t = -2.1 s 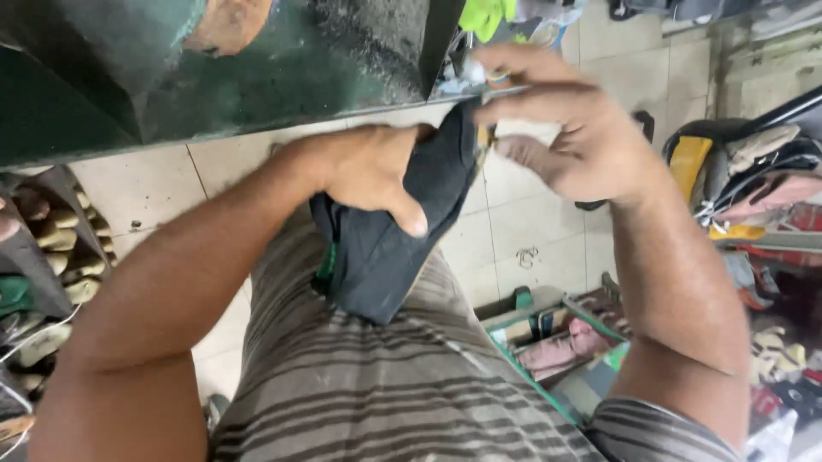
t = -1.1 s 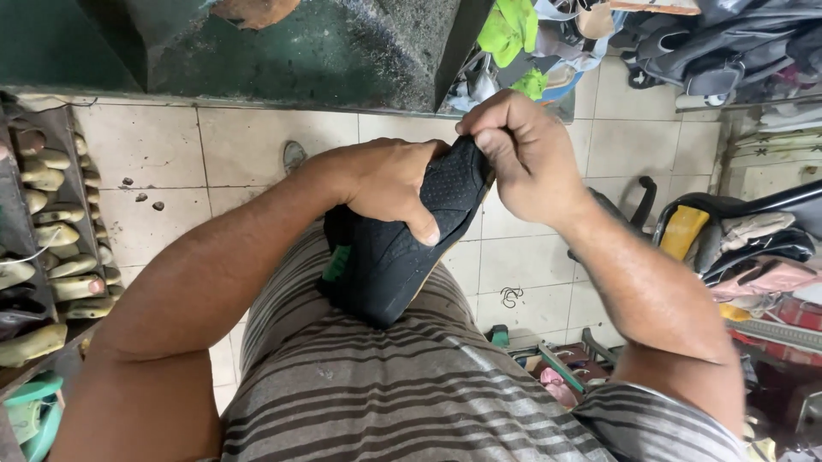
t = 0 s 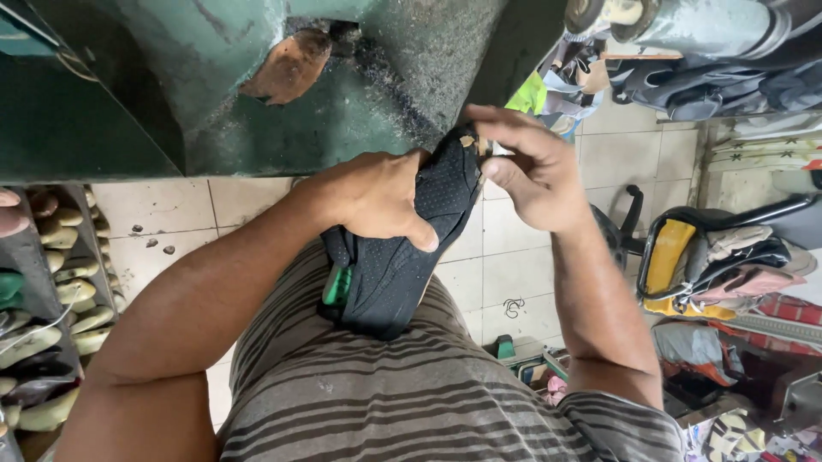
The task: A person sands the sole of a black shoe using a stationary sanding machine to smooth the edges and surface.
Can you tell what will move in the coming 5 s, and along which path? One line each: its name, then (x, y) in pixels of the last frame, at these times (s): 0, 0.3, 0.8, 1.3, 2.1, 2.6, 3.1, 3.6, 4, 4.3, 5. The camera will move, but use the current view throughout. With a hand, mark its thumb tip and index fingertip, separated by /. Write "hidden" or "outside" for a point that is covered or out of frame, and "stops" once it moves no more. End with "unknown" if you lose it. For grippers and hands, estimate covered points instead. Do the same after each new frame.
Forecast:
black shoe with green tag and tan sole: (406, 241) (379, 226) (385, 201) (395, 187) (396, 122) (445, 103) (452, 102) (450, 107) (447, 106) (446, 100) (441, 87)
left hand: (438, 252)/(421, 182) (419, 229)/(400, 166) (414, 197)/(388, 159) (432, 201)/(404, 140) (394, 146)/(390, 63) (468, 118)/(448, 63) (489, 96)/(464, 43) (488, 102)/(464, 47) (488, 103)/(462, 46) (483, 107)/(457, 55) (463, 100)/(444, 38)
right hand: (480, 162)/(478, 134) (448, 127)/(446, 132) (450, 77)/(443, 84) (459, 29)/(460, 43) (416, 142)/(449, 60) (468, 90)/(497, 17) (475, 69)/(493, 8) (477, 72)/(495, 12) (475, 78)/(495, 13) (473, 87)/(499, 16) (465, 83)/(495, 12)

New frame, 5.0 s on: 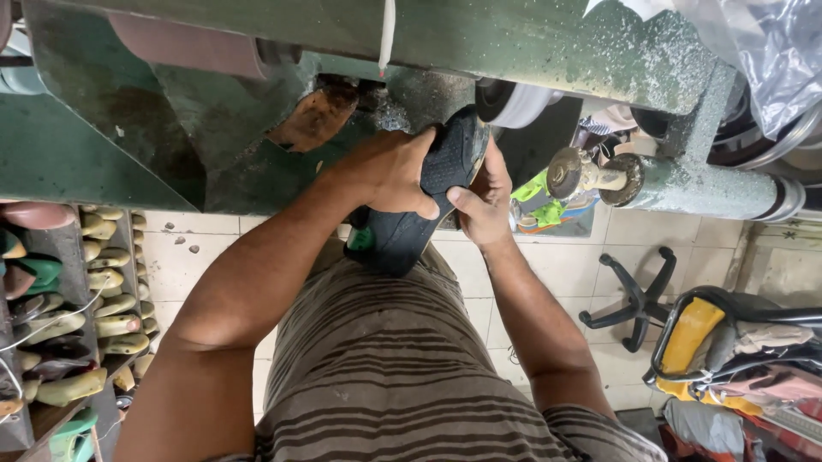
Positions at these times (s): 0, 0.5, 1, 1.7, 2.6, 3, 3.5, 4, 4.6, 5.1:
black shoe with green tag and tan sole: (424, 195) (429, 183) (427, 184) (421, 192) (422, 195) (420, 193) (425, 199) (357, 278) stops
left hand: (436, 221)/(433, 149) (417, 207)/(444, 127) (420, 209)/(445, 132) (442, 212)/(431, 159) (427, 220)/(439, 142) (436, 217)/(426, 157) (408, 224)/(442, 135) (334, 299)/(386, 238) (329, 296)/(386, 242) (339, 300)/(387, 249)
right hand: (452, 190)/(488, 130) (446, 200)/(482, 145) (447, 197)/(482, 142) (451, 181)/(478, 128) (446, 200)/(477, 144) (449, 181)/(474, 134) (445, 235)/(476, 175) (417, 283)/(430, 281) (411, 292)/(418, 279) (423, 284)/(424, 291)

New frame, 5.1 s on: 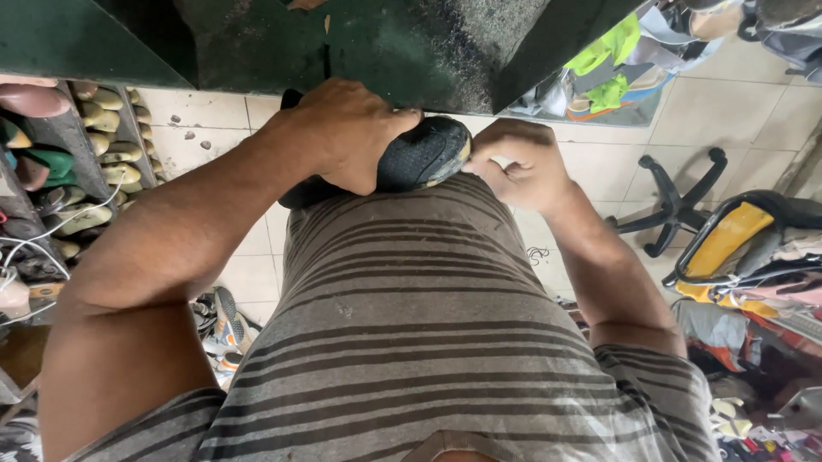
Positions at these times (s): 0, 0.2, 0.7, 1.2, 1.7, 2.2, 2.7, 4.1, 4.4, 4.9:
black shoe with green tag and tan sole: (389, 154) (390, 154) (389, 157) (391, 143) (387, 143) (387, 141) (391, 141) (409, 98) (407, 96) (407, 75)
left hand: (363, 177)/(419, 117) (366, 175)/(424, 116) (366, 180)/(424, 123) (365, 172)/(419, 99) (365, 169)/(403, 117) (360, 171)/(408, 106) (367, 180)/(421, 105) (402, 101)/(444, 86) (410, 99)/(442, 89) (406, 87)/(438, 69)
right hand: (466, 157)/(466, 166) (466, 151)/(476, 147) (468, 158)/(470, 176) (459, 132)/(460, 112) (463, 107)/(451, 101) (463, 123)/(462, 133) (450, 59)/(455, 81) (469, 113)/(460, 87) (465, 77)/(471, 94) (470, 72)/(469, 90)

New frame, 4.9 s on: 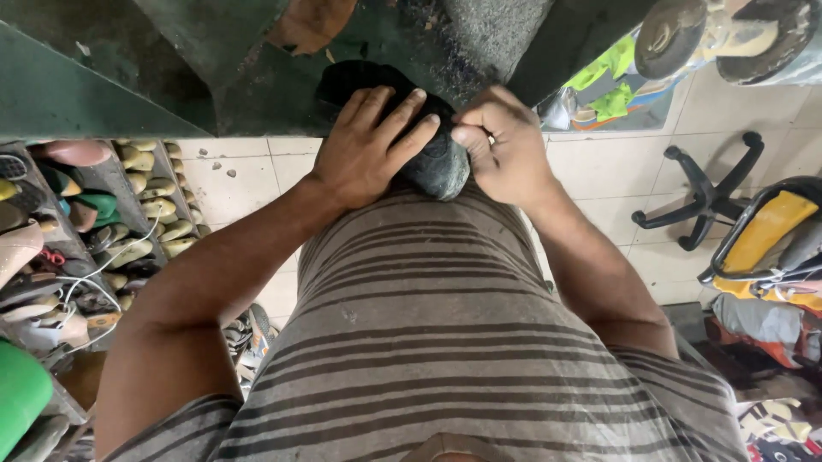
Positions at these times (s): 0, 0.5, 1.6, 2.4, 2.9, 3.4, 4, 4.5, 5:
black shoe with green tag and tan sole: (403, 128) (407, 85) outside outside outside (451, 58) (461, 103) (491, 104) (499, 107)
left hand: (404, 136)/(432, 118) (407, 100)/(435, 80) (460, 11)/outside (464, 19)/outside (464, 19)/outside (462, 108)/(477, 48) (461, 143)/outside (532, 130)/outside (550, 119)/outside
right hand: (459, 126)/(463, 136) (468, 202)/(468, 89) (496, 51)/outside (503, 56)/outside (499, 50)/outside (506, 106)/(541, 48) (520, 27)/outside outside outside

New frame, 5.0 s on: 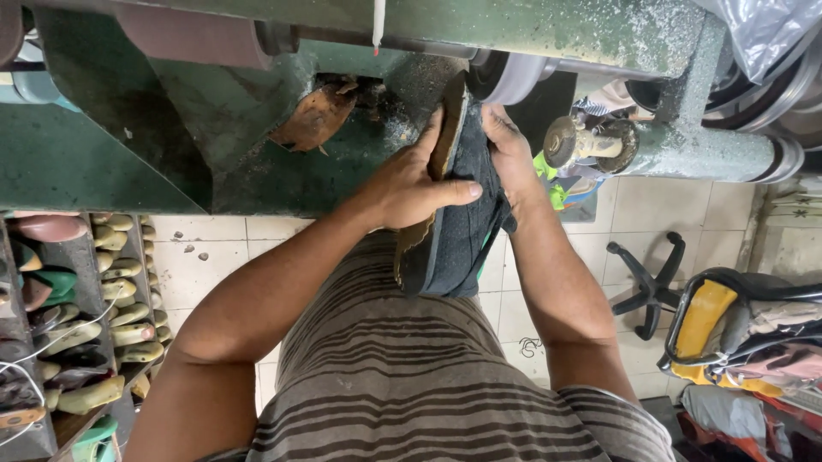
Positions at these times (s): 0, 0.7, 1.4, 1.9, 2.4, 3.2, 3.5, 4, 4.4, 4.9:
black shoe with green tag and tan sole: (455, 195) (454, 189) (455, 194) (454, 197) (450, 206) (443, 247) (476, 300) (550, 346) (540, 360) (492, 372)
left hand: (487, 200)/(445, 111) (485, 189)/(446, 107) (482, 190)/(443, 109) (487, 200)/(449, 111) (465, 233)/(446, 137) (454, 219)/(467, 195) (463, 270)/(474, 249) (520, 391)/(547, 326) (528, 404)/(532, 367) (491, 416)/(473, 393)
right hand: (484, 116)/(470, 106) (476, 101)/(458, 105) (480, 108)/(465, 101) (485, 122)/(475, 98) (466, 175)/(482, 107) (464, 241)/(476, 180) (480, 298)/(505, 244) (539, 350)/(550, 295) (531, 366)/(528, 309) (507, 387)/(492, 327)

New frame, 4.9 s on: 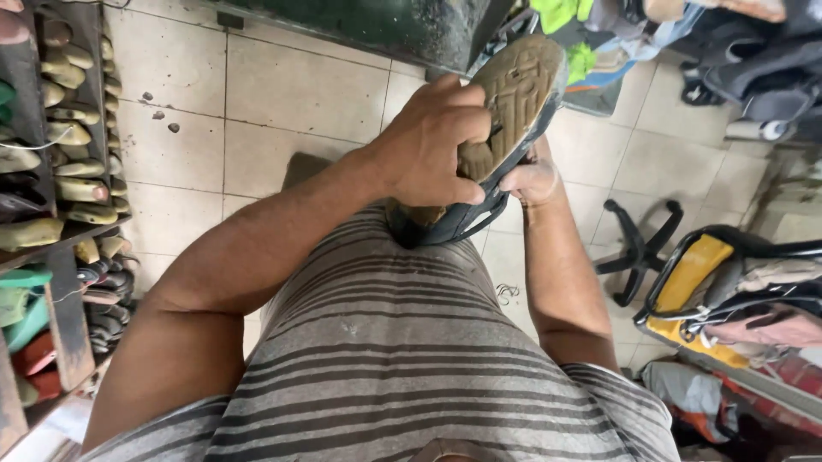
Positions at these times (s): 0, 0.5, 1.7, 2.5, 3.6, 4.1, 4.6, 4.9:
black shoe with green tag and tan sole: (485, 144) (257, 120) (819, 67) outside (804, 71) (788, 56) (747, 110) (660, 157)
left hand: (475, 199)/(460, 150) (265, 147)/(213, 112) outside (801, 92)/(784, 33) outside outside (756, 88)/outside (662, 117)/(654, 25)
right hand: (500, 170)/(493, 102) (273, 132)/(247, 49) outside outside outside outside (810, 162)/outside (725, 91)/(740, 54)

